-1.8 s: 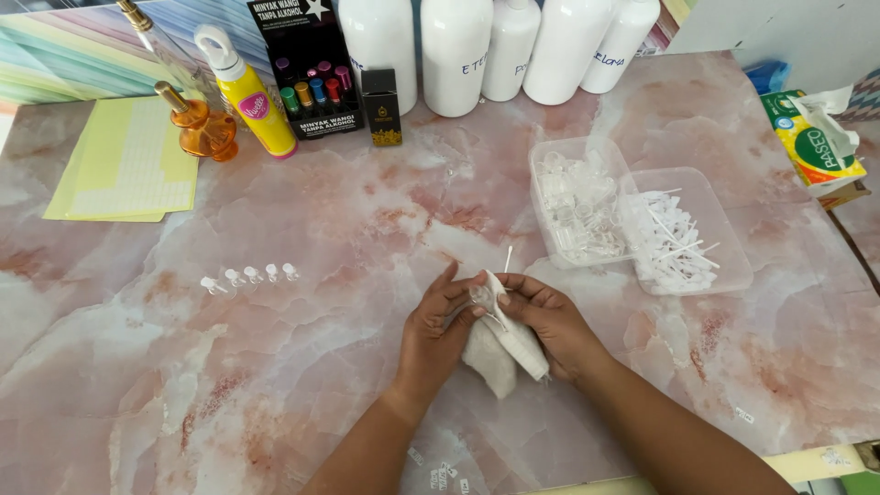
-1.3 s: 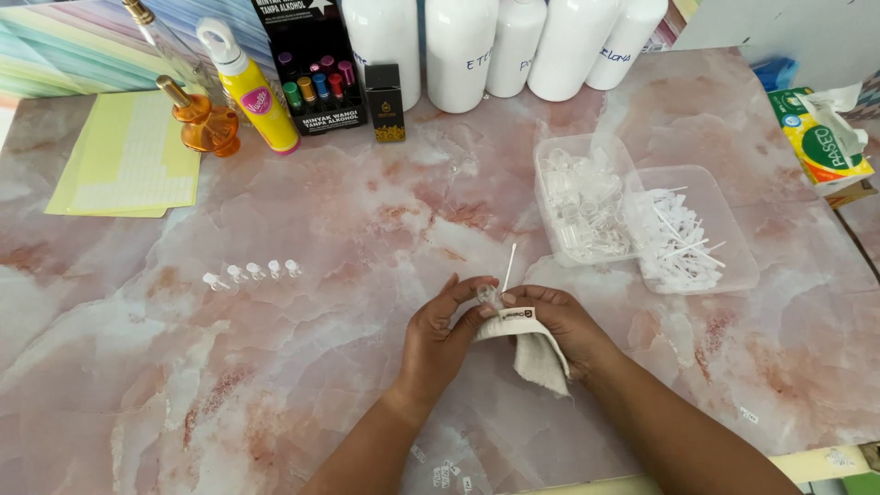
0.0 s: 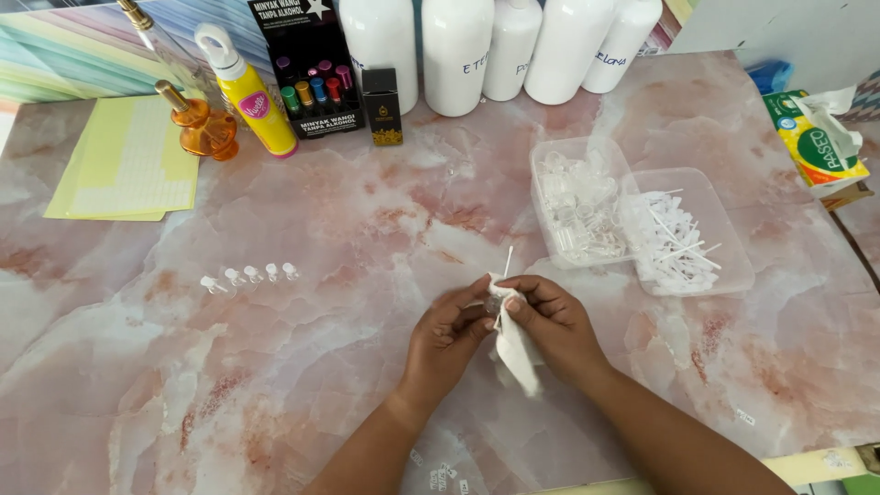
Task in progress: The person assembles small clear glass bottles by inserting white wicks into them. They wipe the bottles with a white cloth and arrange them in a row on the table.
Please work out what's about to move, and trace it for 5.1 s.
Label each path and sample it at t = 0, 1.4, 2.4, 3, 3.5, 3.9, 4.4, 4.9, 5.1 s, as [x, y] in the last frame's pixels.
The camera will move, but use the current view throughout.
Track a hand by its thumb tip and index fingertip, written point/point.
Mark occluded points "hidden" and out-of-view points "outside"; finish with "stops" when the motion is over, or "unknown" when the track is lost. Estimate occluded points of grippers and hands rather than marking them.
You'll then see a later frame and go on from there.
white cloth: [514, 341] [504, 353] [506, 350] [506, 335] [516, 351] [486, 314] [499, 340] [513, 342] [523, 343]
small clear glass vial: [492, 305] [487, 307] [485, 306] [485, 308] [486, 312] [471, 294] [488, 298] [490, 307] [498, 316]
left hand: [496, 322]/[486, 281] [487, 313]/[488, 294] [485, 316]/[487, 295] [489, 323]/[486, 286] [490, 323]/[487, 296] [475, 311]/[467, 275] [479, 319]/[461, 267] [492, 325]/[433, 261] [500, 334]/[460, 269]
right hand: [510, 296]/[501, 286] [499, 304]/[482, 307] [501, 309]/[483, 298] [502, 309]/[497, 288] [501, 318]/[498, 293] [503, 318]/[485, 290] [500, 310]/[500, 294] [505, 308]/[502, 298] [518, 300]/[506, 293]

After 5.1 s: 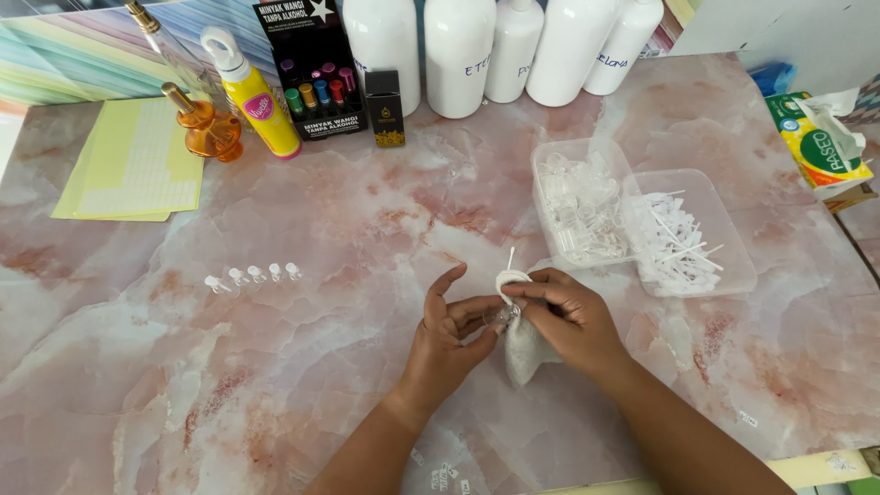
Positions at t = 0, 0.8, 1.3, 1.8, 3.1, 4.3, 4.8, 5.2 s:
white cloth: [524, 341] [515, 339] [517, 334] [508, 337] [536, 346] [601, 318] stops
small clear glass vial: [499, 315] [494, 311] [492, 306] [482, 311] [487, 311] [476, 307] stops
left hand: [501, 332]/[462, 268] [482, 311]/[465, 275] [494, 318]/[493, 288] [503, 323]/[489, 291] [494, 318]/[487, 295] [475, 319]/[453, 260] [549, 322]/[549, 277] [750, 234]/[696, 230]
right hand: [518, 299]/[507, 292] [505, 317]/[500, 297] [511, 308]/[506, 274] [500, 310]/[505, 278] [511, 311]/[506, 312] [487, 312]/[479, 267] [580, 302]/[573, 268] [707, 258]/[702, 248]

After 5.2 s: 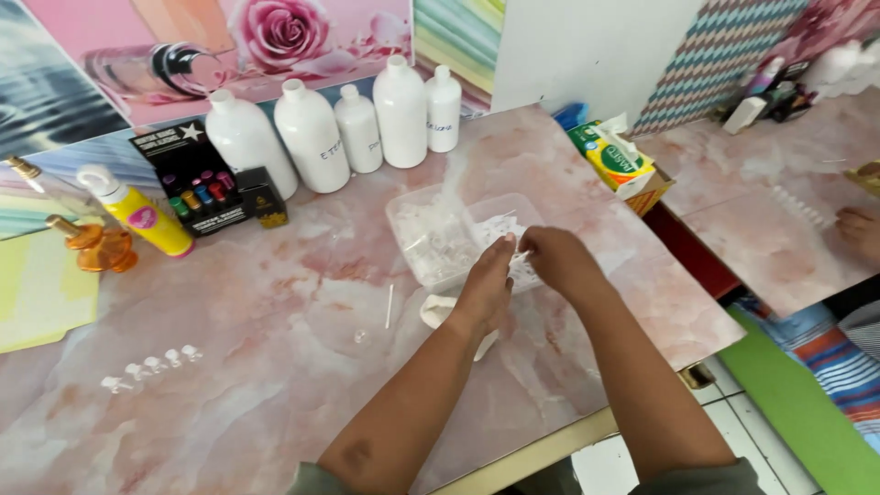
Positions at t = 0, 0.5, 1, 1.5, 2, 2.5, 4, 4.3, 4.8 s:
white wick stopper: hidden hidden [512, 226] [354, 316] [369, 319] [354, 332] stops
left hand: [513, 233]/[502, 238] [530, 232]/[503, 242] [508, 231]/[499, 215] [332, 353]/[314, 306] [367, 346]/[361, 328] [362, 346]/[358, 329] [351, 353]/[331, 319] [355, 357]/[337, 323] [349, 358]/[330, 320]
right hand: [531, 257]/[526, 250] [524, 267]/[521, 264] [520, 231]/[517, 220] [358, 330]/[349, 311] [369, 325]/[366, 311] [348, 334]/[352, 328] [349, 349]/[348, 319] [350, 342]/[348, 331] [355, 353]/[354, 332]

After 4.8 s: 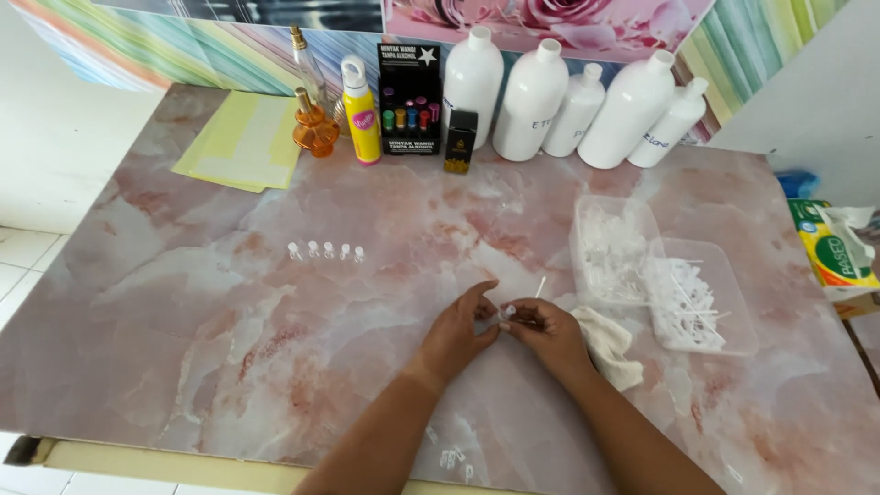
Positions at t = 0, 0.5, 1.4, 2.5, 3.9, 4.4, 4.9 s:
small clear glass vial: [502, 318] [441, 310] [288, 276] stops
white wick stopper: [509, 311] [444, 301] [289, 260] stops
left hand: [494, 327]/[493, 284] [422, 332]/[439, 303] [282, 292]/[238, 258] [293, 299]/[263, 274] [493, 313]/[497, 315] [553, 275]/[557, 281] [639, 285]/[643, 269]
right hand: [504, 326]/[509, 305] [443, 314]/[443, 279] [292, 277]/[288, 242] [308, 285]/[296, 258] [504, 324]/[503, 306] [546, 307]/[553, 267] [659, 287]/[657, 267]

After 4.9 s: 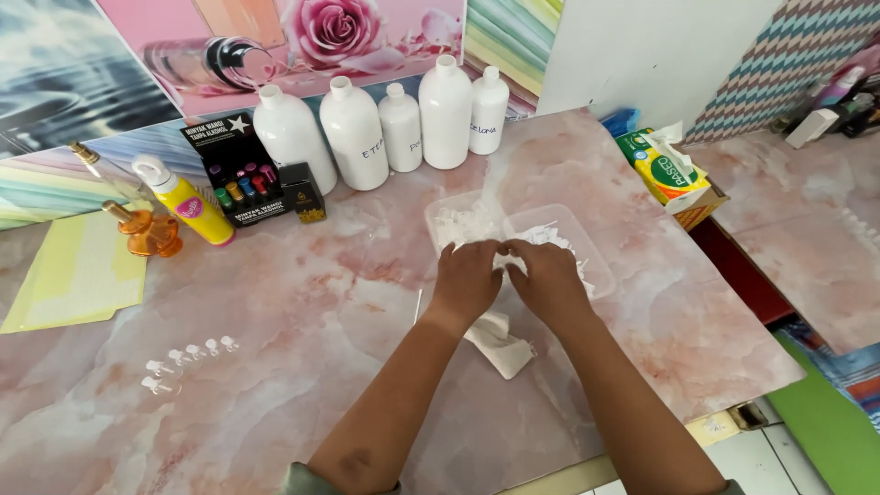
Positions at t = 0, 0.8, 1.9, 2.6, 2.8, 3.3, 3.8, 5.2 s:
white cloth: [500, 344] [500, 344] [500, 344] [500, 344] [483, 339] [475, 339] [418, 346] [429, 357]
left hand: [499, 269]/[499, 253] [496, 274]/[494, 266] [404, 340]/[397, 324] [401, 336]/[394, 316] [393, 340]/[387, 319] [401, 343]/[397, 322] [400, 340]/[389, 319] [398, 333]/[399, 314]
right hand: [511, 267]/[504, 248] [509, 267]/[492, 243] [397, 344]/[389, 310] [437, 320]/[432, 311] [447, 329]/[454, 315] [457, 340]/[449, 326] [402, 350]/[389, 330] [416, 327]/[407, 315]

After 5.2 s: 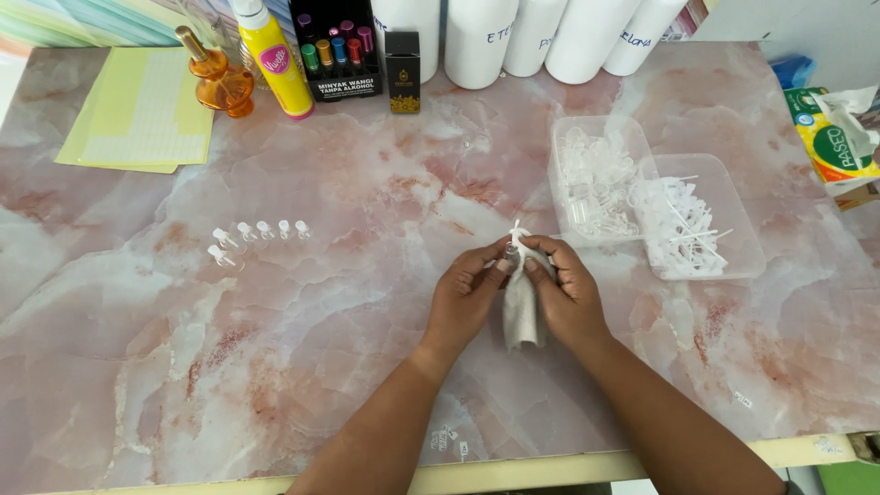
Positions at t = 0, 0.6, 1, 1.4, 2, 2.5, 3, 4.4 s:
white cloth: [521, 296] [522, 291] [524, 287] [531, 288] [529, 288] [559, 282] [583, 327] [583, 327]
small clear glass vial: [506, 254] [496, 252] [493, 255] [498, 255] [503, 256] [497, 251] [488, 246] [506, 272]
white cotton swab: [517, 224] [517, 224] [517, 224] [517, 224] [517, 224] [517, 224] [517, 224] [537, 253]
left hand: [508, 262]/[510, 241] [504, 263]/[491, 234] [498, 262]/[494, 236] [515, 271]/[498, 233] [522, 273]/[510, 240] [504, 264]/[496, 234] [492, 266]/[488, 237] [508, 282]/[509, 253]
right hand: [529, 259]/[520, 243] [521, 267]/[512, 241] [520, 274]/[513, 247] [531, 271]/[522, 246] [531, 272]/[522, 248] [555, 266]/[535, 261] [523, 261]/[510, 246] [527, 257]/[526, 255]

